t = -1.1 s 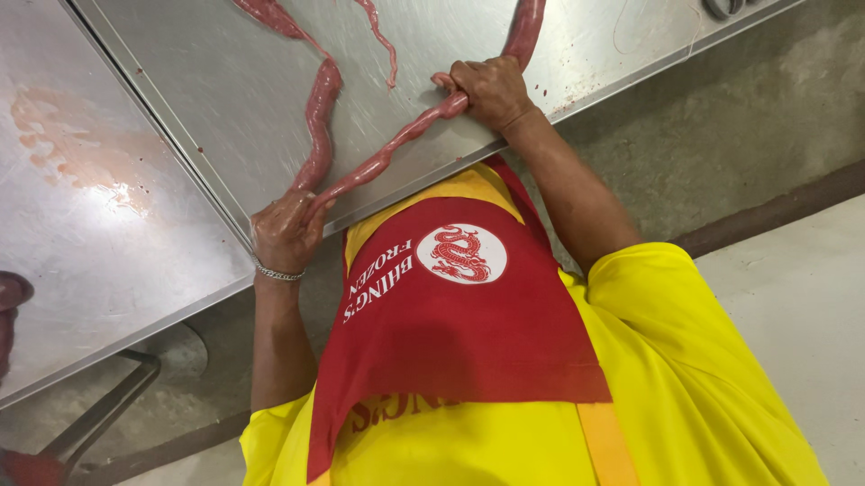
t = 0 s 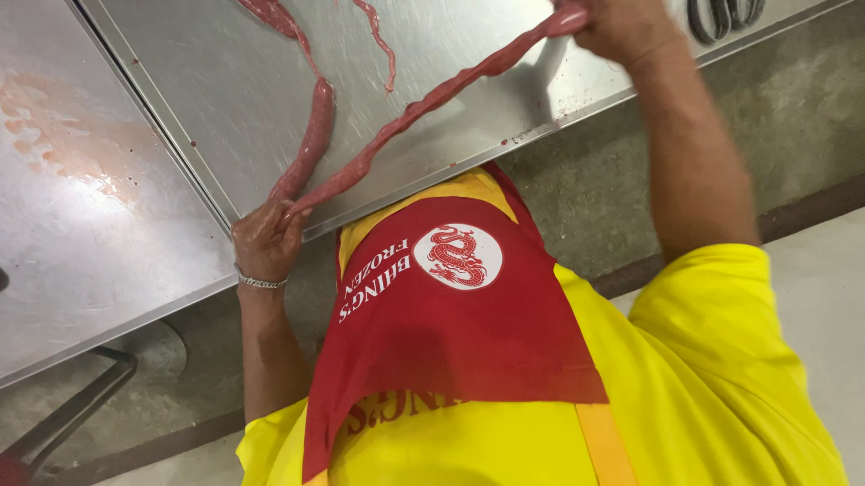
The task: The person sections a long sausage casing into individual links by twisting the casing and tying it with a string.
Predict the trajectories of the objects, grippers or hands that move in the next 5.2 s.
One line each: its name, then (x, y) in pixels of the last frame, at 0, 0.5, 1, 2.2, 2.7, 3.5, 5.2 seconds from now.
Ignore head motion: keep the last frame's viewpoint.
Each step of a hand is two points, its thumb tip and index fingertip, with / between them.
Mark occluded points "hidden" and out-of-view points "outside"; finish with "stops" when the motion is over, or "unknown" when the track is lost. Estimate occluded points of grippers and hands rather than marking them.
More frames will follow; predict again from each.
long pink stuffed sausage casing: (406, 119) (418, 110) (433, 131) (396, 169) (387, 162) (386, 150) (380, 153)
left hand: (303, 205)/(291, 206) (312, 207)/(303, 202) (380, 205)/(356, 194) (373, 202)/(361, 208) (331, 201)/(321, 205) (295, 205)/(285, 208) (283, 217)/(268, 220)

